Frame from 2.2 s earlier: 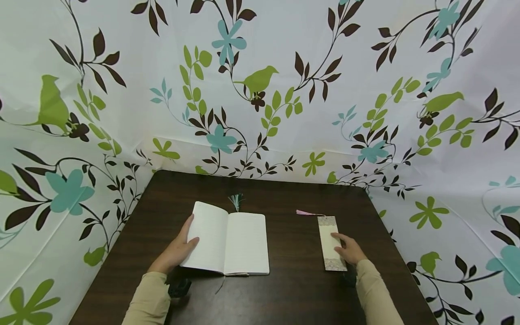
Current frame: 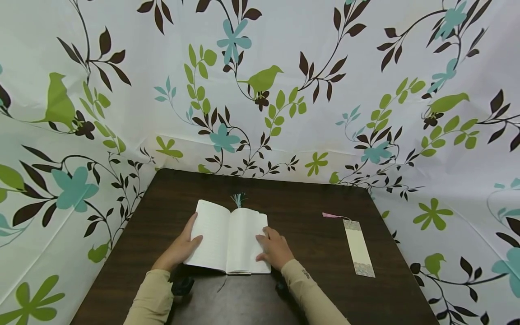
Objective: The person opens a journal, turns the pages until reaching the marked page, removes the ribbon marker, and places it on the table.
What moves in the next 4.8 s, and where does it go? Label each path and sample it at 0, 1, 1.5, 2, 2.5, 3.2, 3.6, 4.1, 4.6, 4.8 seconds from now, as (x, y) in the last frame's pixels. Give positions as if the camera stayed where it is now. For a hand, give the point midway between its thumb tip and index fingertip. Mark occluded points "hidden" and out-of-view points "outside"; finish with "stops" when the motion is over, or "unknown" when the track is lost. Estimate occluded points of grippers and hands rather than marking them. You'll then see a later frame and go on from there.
right hand: (253, 250) (220, 247) (209, 263) (210, 264) (223, 255) (252, 251) (250, 238) (227, 243) (223, 259) (237, 258)

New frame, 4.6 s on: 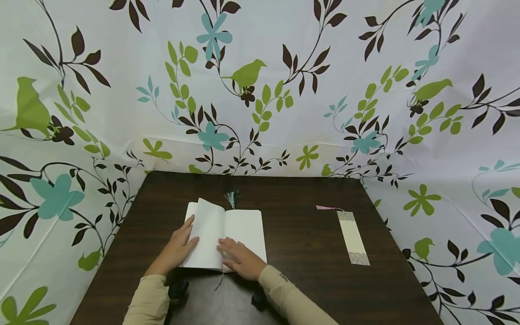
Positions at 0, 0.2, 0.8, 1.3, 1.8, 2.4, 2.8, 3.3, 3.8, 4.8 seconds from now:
right hand: (216, 259) (231, 256) (251, 252) (251, 251) (250, 239) (233, 239) (210, 266) (213, 266) (237, 257) (251, 255)

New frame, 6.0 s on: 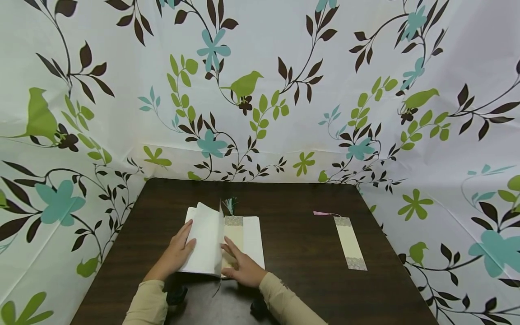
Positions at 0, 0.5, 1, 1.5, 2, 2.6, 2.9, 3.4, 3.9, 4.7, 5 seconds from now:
cream bookmark with blue tassel: (233, 242) (232, 246) (232, 245) (234, 244) (284, 238) (326, 242) stops
right hand: (219, 257) (226, 252) (232, 249) (233, 249) (286, 242) (332, 247) (326, 241) (258, 255) (247, 260) (217, 262) (207, 274)

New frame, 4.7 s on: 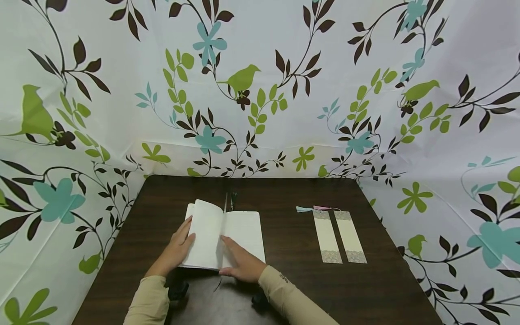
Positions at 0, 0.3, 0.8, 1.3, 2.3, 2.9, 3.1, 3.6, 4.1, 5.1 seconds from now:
right hand: (217, 257) (207, 269) (241, 252) (248, 255) (224, 247) (205, 270) (204, 272) (231, 259) (254, 255) (248, 246)

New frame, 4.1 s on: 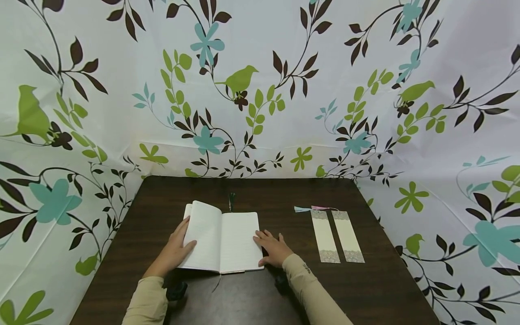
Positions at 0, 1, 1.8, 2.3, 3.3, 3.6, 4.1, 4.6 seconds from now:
right hand: (253, 255) (246, 246) (220, 248) (208, 266) (245, 254) (250, 254) stops

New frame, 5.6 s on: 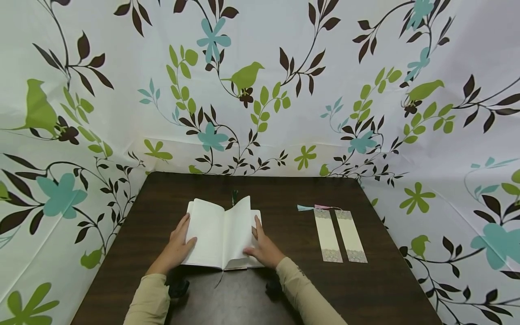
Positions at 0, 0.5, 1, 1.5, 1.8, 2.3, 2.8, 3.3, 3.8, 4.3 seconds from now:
right hand: (245, 235) (218, 248) (206, 264) (226, 256) (235, 256) (251, 253) (254, 254) (251, 253) (249, 244) (227, 245)

